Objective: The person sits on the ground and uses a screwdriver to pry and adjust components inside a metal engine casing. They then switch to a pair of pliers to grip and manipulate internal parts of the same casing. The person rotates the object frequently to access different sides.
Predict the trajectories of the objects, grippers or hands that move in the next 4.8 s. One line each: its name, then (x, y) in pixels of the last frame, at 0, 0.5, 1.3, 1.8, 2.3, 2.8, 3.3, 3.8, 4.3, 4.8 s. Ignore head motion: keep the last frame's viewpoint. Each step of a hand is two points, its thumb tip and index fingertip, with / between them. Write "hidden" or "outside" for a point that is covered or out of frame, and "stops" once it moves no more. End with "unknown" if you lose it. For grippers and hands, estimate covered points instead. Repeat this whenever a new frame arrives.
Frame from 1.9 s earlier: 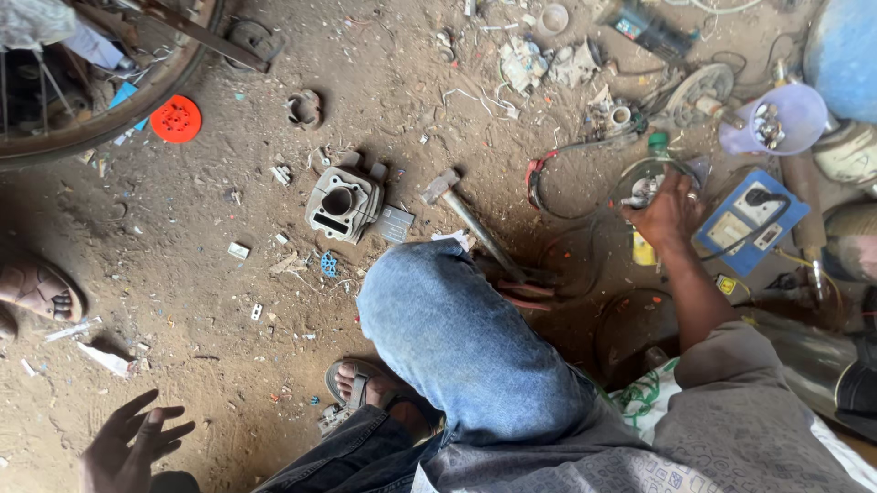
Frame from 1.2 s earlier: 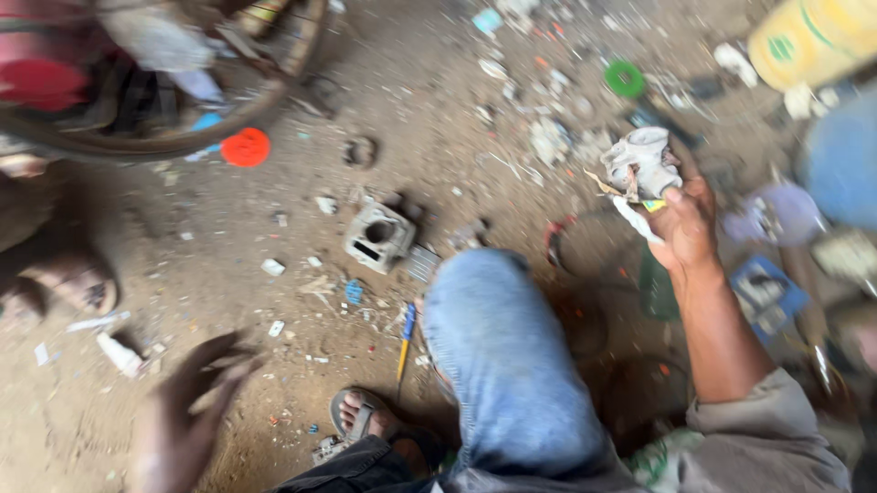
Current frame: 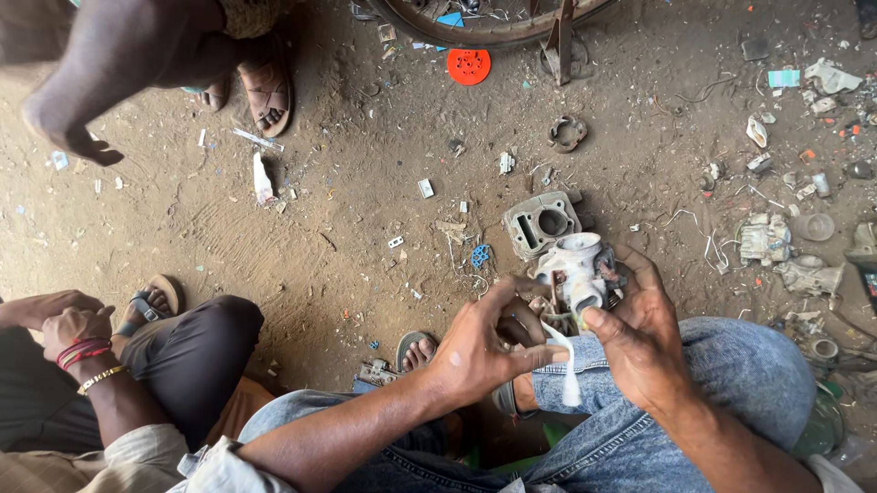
grey metal carburetor body: (577, 278) (596, 272) (580, 288) (561, 303) (558, 310) (543, 316) (544, 323) (542, 327) (542, 324) (549, 300)
white scrap strip: (567, 366) (493, 383) hidden hidden hidden hidden hidden hidden hidden hidden
left hand: (548, 349)/(537, 301) (489, 372)/(503, 337) (482, 335)/(473, 315) (514, 286)/(529, 287) (521, 300)/(533, 293) (530, 329)/(521, 270) (530, 378)/(543, 280) (526, 359)/(527, 263) (514, 358)/(535, 278) (538, 364)/(524, 260)
right hand: (594, 317)/(610, 246) (632, 289)/(617, 246) (620, 325)/(603, 253) (587, 348)/(586, 260) (577, 363)/(578, 263) (540, 382)/(566, 290) (550, 379)/(602, 280) (554, 371)/(555, 320) (553, 364)/(558, 315) (584, 323)/(574, 270)

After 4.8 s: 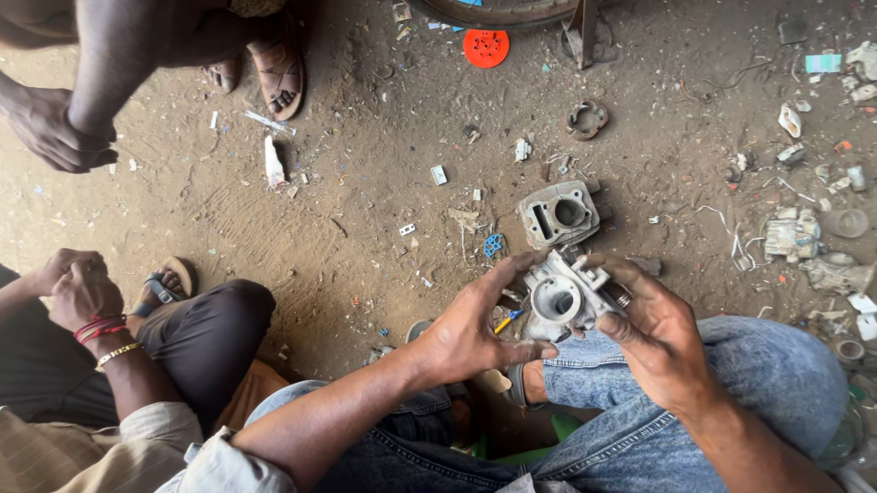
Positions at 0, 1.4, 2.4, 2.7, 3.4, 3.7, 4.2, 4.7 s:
grey metal carburetor body: (566, 294) (572, 277) (580, 275) (584, 275) (586, 311) (569, 323) (556, 319) (541, 306)
left hand: (553, 360)/(542, 252) (531, 303)/(529, 269) (538, 311)/(537, 268) (540, 313)/(542, 273) (560, 364)/(552, 248) (554, 380)/(566, 264) (550, 371)/(560, 263) (549, 360)/(545, 277)
right hand: (603, 319)/(593, 264) (595, 322)/(583, 281) (624, 292)/(594, 267) (632, 293)/(603, 263) (636, 303)/(589, 292) (622, 319)/(585, 281) (608, 322)/(587, 279) (578, 318)/(572, 291)

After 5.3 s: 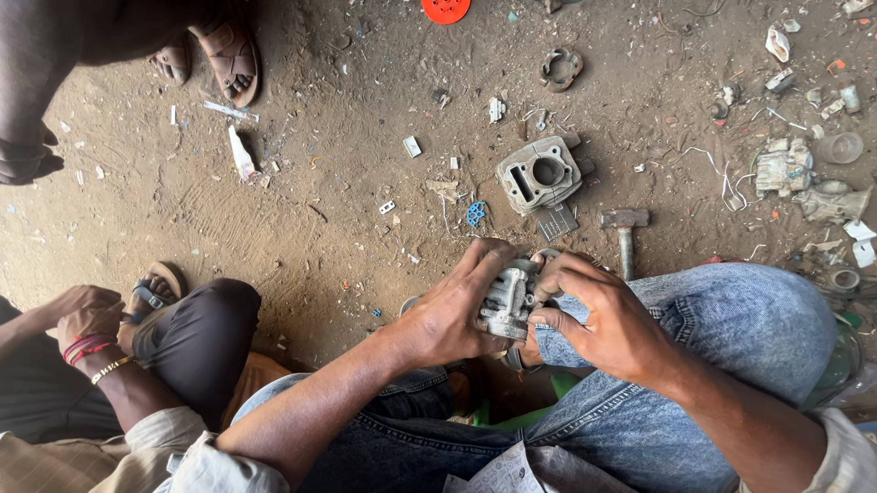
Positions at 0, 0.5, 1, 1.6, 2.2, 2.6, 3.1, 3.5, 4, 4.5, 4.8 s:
grey metal carburetor body: (513, 300) (513, 292) (513, 290) (512, 292) (513, 295) (480, 230) (473, 238) (462, 238) (370, 209) (337, 218) (346, 217)
yellow screwdriver with blue handle: (471, 309) (471, 309) (471, 309) (471, 309) (471, 309) (471, 309) (471, 309) (460, 361) (465, 221) (377, 317) (373, 283)
left hand: (507, 348)/(522, 245) (507, 343)/(509, 245) (513, 342)/(503, 244) (517, 336)/(506, 238) (528, 353)/(498, 236) (477, 273)/(467, 192) (433, 200)/(472, 185) (426, 198)/(463, 181) (330, 181)/(344, 150) (284, 173)/(328, 168) (311, 171)/(333, 172)
right hand: (535, 321)/(539, 303) (532, 319)/(534, 294) (533, 318)/(536, 293) (539, 314)/(544, 288) (549, 313)/(552, 281) (534, 265)/(530, 234) (485, 266)/(478, 251) (493, 292)/(483, 288) (574, 188)/(561, 157) (562, 267)/(552, 242) (559, 269)/(541, 235)

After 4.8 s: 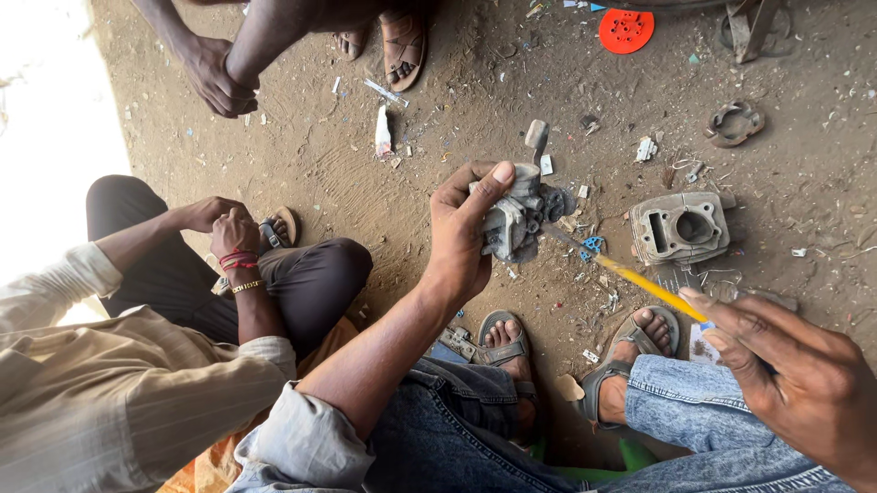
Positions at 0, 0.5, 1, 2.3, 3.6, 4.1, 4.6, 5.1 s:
grey metal carburetor body: (519, 211) (511, 204) (516, 217) (538, 246) (538, 248) (535, 251) (538, 252) (550, 275)
yellow screwdriver with blue handle: (651, 288) (634, 279) (638, 300) (667, 297) (706, 289) (698, 283) (705, 274) (719, 264)
left hand: (507, 159)/(521, 164) (526, 175)/(515, 172) (540, 202)/(524, 188) (575, 218)/(553, 216) (533, 196)/(541, 212) (519, 200)/(545, 213) (518, 210)/(543, 215) (538, 228)/(563, 230)
right hand: (716, 336)/(706, 294) (697, 348)/(682, 306) (664, 363)/(651, 327) (640, 338)/(638, 342) (669, 352)/(665, 330) (669, 361)/(679, 338) (691, 359)/(686, 320) (684, 348)/(685, 322)

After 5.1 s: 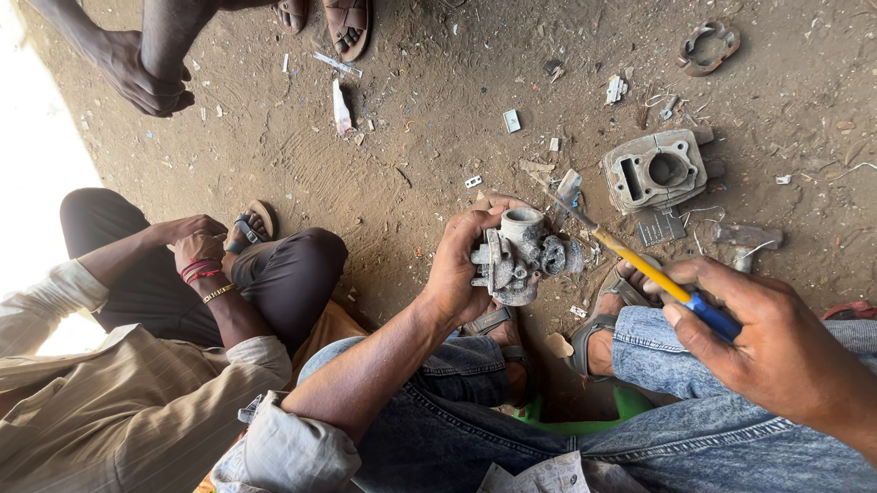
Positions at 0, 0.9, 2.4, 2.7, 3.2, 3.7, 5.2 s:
grey metal carburetor body: (518, 256) (574, 327) (543, 276) (538, 286) (560, 291) (571, 303) (477, 245)
yellow screwdriver with blue handle: (650, 271) (679, 246) (671, 352) (582, 435) (582, 455) (565, 455) (579, 327)
left hand: (498, 209)/(526, 205) (568, 281)/(604, 262) (535, 250)/(551, 220) (517, 247)/(552, 221) (543, 248)/(568, 251) (551, 253)/(592, 256) (440, 224)/(478, 205)
right hand: (665, 315)/(666, 286) (651, 304)/(649, 267) (631, 353)/(625, 344) (602, 386)/(575, 373) (590, 413)/(556, 384) (594, 410)/(548, 391) (635, 374)/(596, 333)

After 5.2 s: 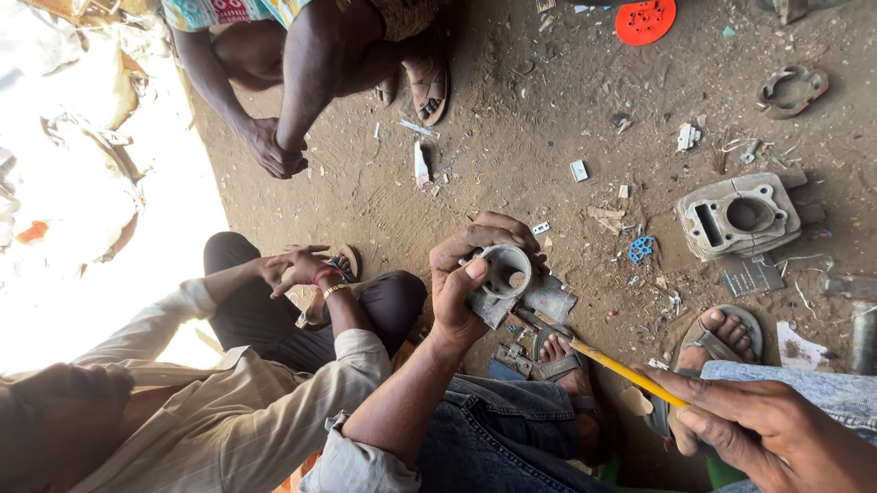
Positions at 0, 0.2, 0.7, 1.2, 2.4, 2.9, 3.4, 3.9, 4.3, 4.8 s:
grey metal carburetor body: (514, 285) (516, 285) (531, 289) (538, 291) (578, 338) (596, 349) (623, 350) (641, 334) (654, 335) (652, 337)
yellow screwdriver with blue handle: (623, 371) (624, 367) (634, 363) (638, 363) (670, 346) (579, 265) stops
left hand: (478, 265)/(517, 247) (483, 270)/(520, 251) (505, 277)/(534, 256) (515, 277)/(540, 252) (554, 320)/(565, 239) (554, 327)/(579, 257) (584, 355)/(601, 274) (607, 357)/(623, 267) (631, 412)/(620, 261) (643, 419)/(618, 269)
right hand: (694, 428)/(651, 379) (692, 413)/(656, 388) (699, 408)/(677, 385) (689, 413)/(666, 378) (751, 399)/(698, 336) (647, 407)/(643, 321) (652, 401)/(662, 334) (688, 385)/(704, 325) (707, 388)/(714, 316) (709, 390)/(707, 323)

